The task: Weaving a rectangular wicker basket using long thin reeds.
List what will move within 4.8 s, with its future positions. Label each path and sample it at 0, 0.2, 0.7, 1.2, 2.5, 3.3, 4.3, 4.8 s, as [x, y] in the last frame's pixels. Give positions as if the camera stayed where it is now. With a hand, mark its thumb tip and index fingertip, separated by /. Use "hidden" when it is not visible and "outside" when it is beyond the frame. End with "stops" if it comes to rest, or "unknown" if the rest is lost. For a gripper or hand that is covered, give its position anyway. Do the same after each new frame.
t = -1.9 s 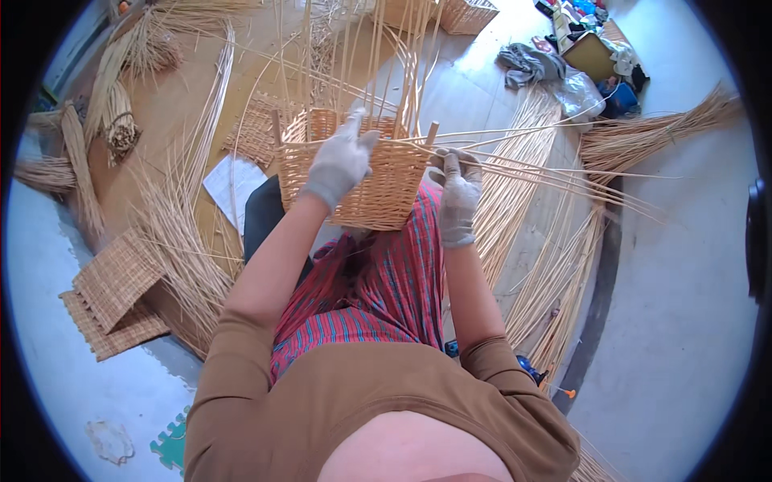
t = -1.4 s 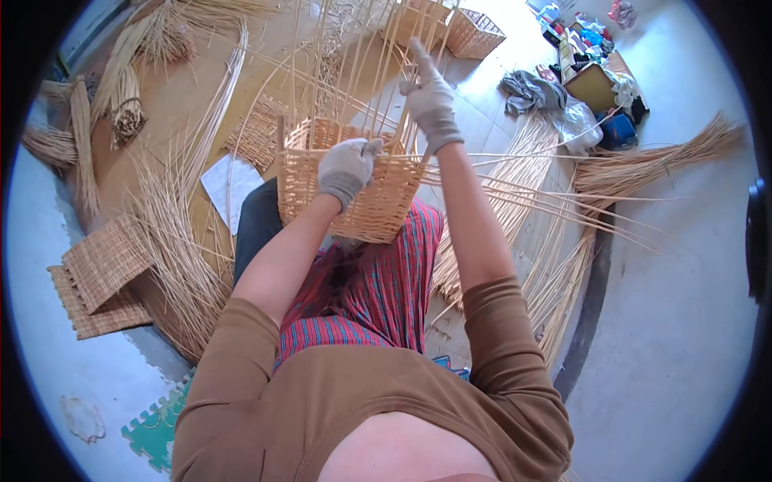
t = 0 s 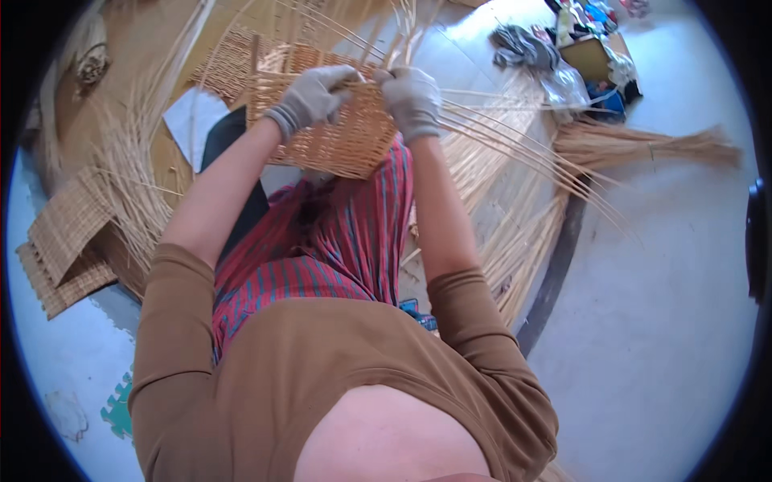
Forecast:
unfinished rectangular wicker basket: [328, 114] [317, 113] [339, 121] [407, 170] [329, 102] [293, 129] [348, 134] [354, 134]
left hand: [333, 88]/[339, 75] [331, 97]/[339, 70] [195, 95]/[198, 86] [347, 40]/[371, 44] [357, 94]/[341, 67] [348, 144]/[355, 105] [336, 178]/[337, 147] [338, 178]/[340, 146]
right hand: [360, 72]/[370, 80] [370, 85]/[384, 71] [403, 135]/[410, 104] [451, 231]/[462, 217] [305, 99]/[288, 89] [241, 164]/[230, 169] [420, 253]/[426, 253] [433, 252]/[432, 255]

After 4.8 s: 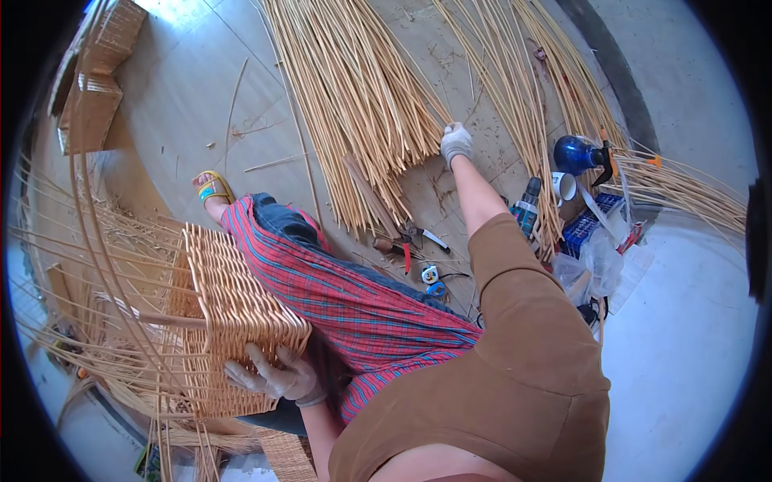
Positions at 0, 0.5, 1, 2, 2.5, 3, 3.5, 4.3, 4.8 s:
unfinished rectangular wicker basket: [232, 319] [229, 319] [230, 321] [232, 322] [229, 324] [228, 325] [223, 326] [229, 337] [229, 351]
right hand: [445, 126]/[448, 127] [405, 146]/[412, 143] [405, 145]/[413, 143] [448, 139]/[451, 143] [432, 120]/[425, 127] [413, 133]/[422, 129] [444, 134]/[438, 140] [442, 156]/[445, 154] [448, 164]/[441, 176]

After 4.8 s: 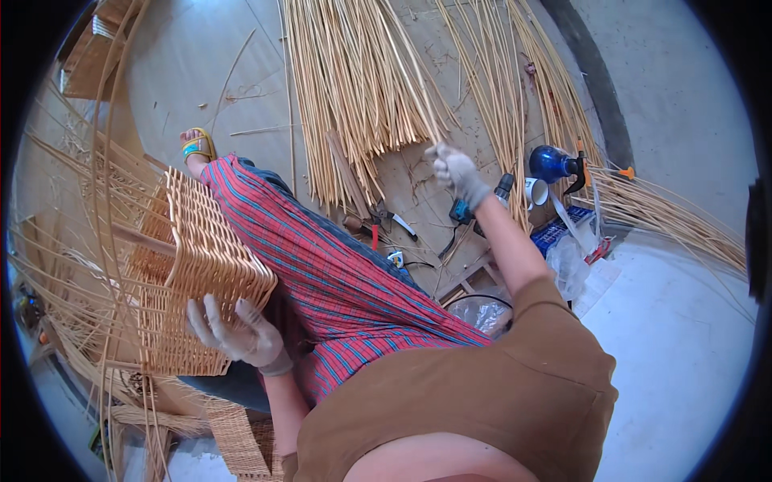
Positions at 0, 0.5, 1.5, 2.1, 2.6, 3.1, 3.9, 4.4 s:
unfinished rectangular wicker basket: [199, 277] [204, 255] stops
long thin reed: [416, 84] [224, 198] [271, 156] [270, 158] [269, 150] [269, 154] stops
long thin reed: [421, 84] [230, 198] [303, 154] [302, 155] [301, 147] [301, 150] [301, 156] [302, 157]
left hand: [243, 298]/[214, 290] [302, 314]/[307, 291] [330, 269]/[337, 255] stops
right hand: [437, 147]/[429, 158] [334, 245]/[323, 245] [413, 127]/[413, 118] [429, 128]/[438, 111] [420, 136]/[430, 124] [421, 115]/[419, 111] [438, 124]/[431, 116] [406, 131]/[413, 129]

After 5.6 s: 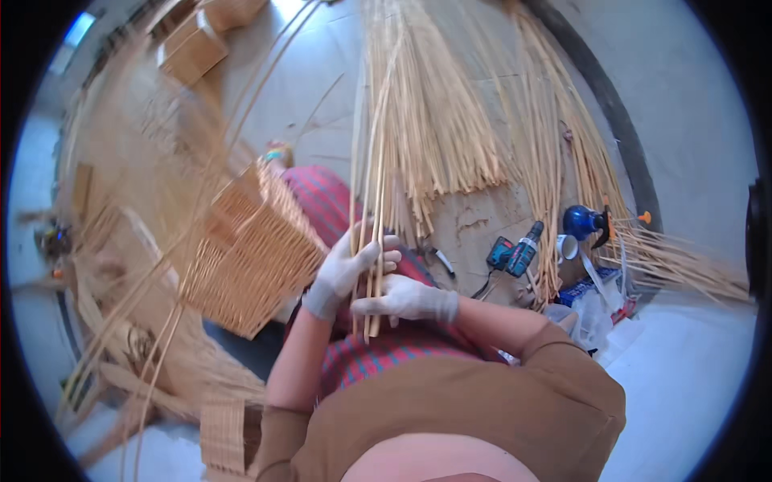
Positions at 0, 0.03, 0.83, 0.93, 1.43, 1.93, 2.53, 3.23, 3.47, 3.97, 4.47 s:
unfinished rectangular wicker basket: [251, 253] [251, 253] [254, 255] [257, 256] [251, 258] [226, 287] [227, 283] [230, 273] [236, 265] [238, 263] [233, 280]
long thin reed: [356, 169] [357, 175] [411, 248] stops
long thin reed: [370, 169] [367, 180] [316, 325] stops
long thin reed: [381, 169] [379, 174] [409, 245] stops
long thin reed: hidden hidden hidden hidden [171, 219] [253, 286] [305, 171] [350, 153] [340, 115] [319, 156] [314, 130]
left hand: [374, 241]/[374, 220] [369, 243]/[370, 223] [209, 283]/[175, 272] [193, 262]/[163, 262] [190, 261]/[183, 241] [269, 311]/[248, 294] [251, 278]/[233, 266] [241, 240]/[229, 228] [273, 221]/[274, 231] [267, 215]/[270, 224] [286, 215]/[233, 196]
right hand: [353, 304]/[354, 310] [349, 314]/[354, 319] [248, 179]/[257, 174] [261, 186]/[269, 183] [142, 214]/[135, 189] [248, 293]/[249, 283] [306, 168]/[306, 162] [375, 123]/[372, 123] [334, 100]/[337, 99] [324, 97]/[320, 84] [344, 92]/[323, 93]

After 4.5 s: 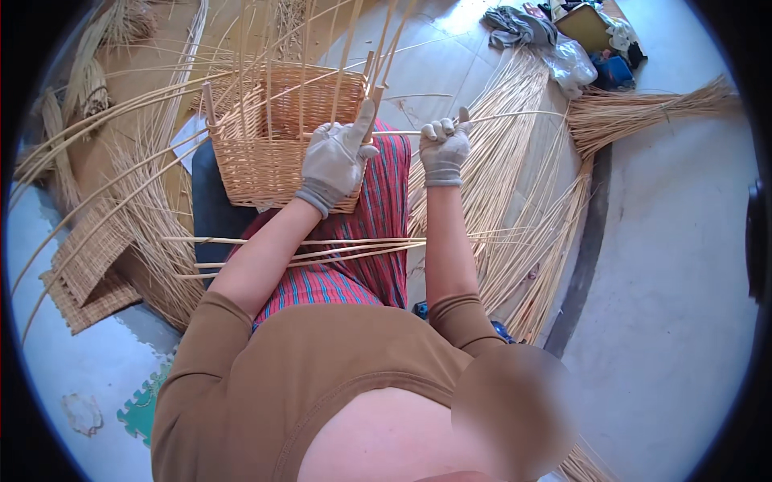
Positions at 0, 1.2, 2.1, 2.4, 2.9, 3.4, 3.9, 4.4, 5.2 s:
unfinished rectangular wicker basket: [292, 142] [320, 137] [317, 147] [316, 149] [321, 138] [309, 128] [293, 123] stops
long thin reed: [368, 248] [368, 248] [368, 248] [368, 248] [368, 248] [365, 252] [362, 255] [356, 267] [436, 152]
long thin reed: [446, 125] [321, 162] [348, 30] [443, 66] [441, 42] hidden hidden hidden hidden
left hand: [377, 148]/[373, 98] [344, 142]/[341, 98] [380, 47]/[377, 56] [464, 57]/[477, 51] [317, 97]/[318, 71] [291, 159]/[305, 139] [307, 191]/[306, 173] [293, 212]/[292, 198] [286, 142]/[282, 116]
right hand: [474, 124]/[463, 110] [296, 149]/[305, 135] [328, 113]/[350, 112] [354, 103]/[362, 101] [361, 108]/[365, 105] [360, 139]/[366, 113] [341, 239]/[351, 231] [347, 256]/[349, 246] [440, 141]/[439, 136]

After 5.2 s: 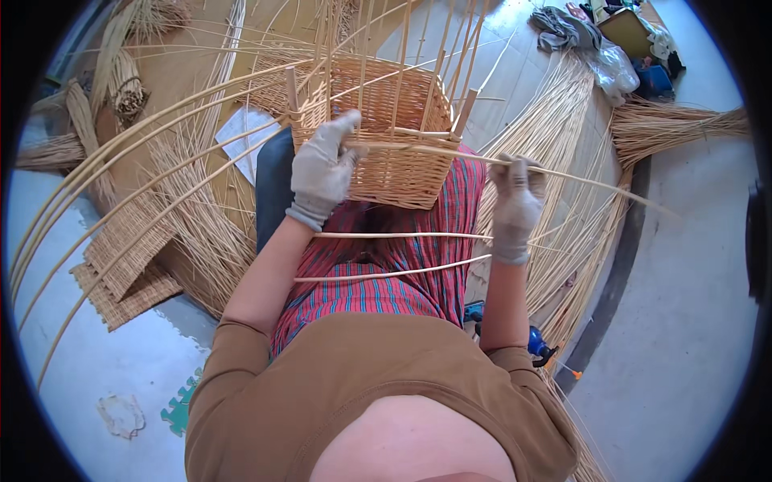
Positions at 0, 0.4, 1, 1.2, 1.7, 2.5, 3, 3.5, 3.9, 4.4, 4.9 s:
long thin reed: [422, 235] [422, 235] [422, 235] [422, 235] [422, 235] [494, 144] [483, 145] [509, 144] [513, 152] [527, 153] [504, 146]
long thin reed: [495, 161] [493, 166] [432, 81] [449, 79] [529, 151] [495, 151] [483, 136] [416, 42] [511, 138] [525, 146] [502, 111]
left hand: [363, 152]/[359, 124] [359, 144]/[351, 106] [411, 117]/[396, 132] [406, 114]/[388, 130] [424, 114]/[406, 127] [333, 134]/[326, 105] [366, 108]/[360, 103] [385, 119]/[373, 131] [387, 118]/[374, 126] [424, 108]/[415, 104] [435, 126]/[427, 122]
right hand: [519, 166]/[518, 161] [520, 171]/[518, 168] [452, 33]/[451, 21] [456, 43]/[481, 13] [524, 146]/[509, 140] [483, 150]/[486, 143] [447, 139]/[450, 136] [413, 72]/[425, 47] [470, 127]/[475, 120] [522, 146]/[529, 146] [496, 112]/[513, 110]

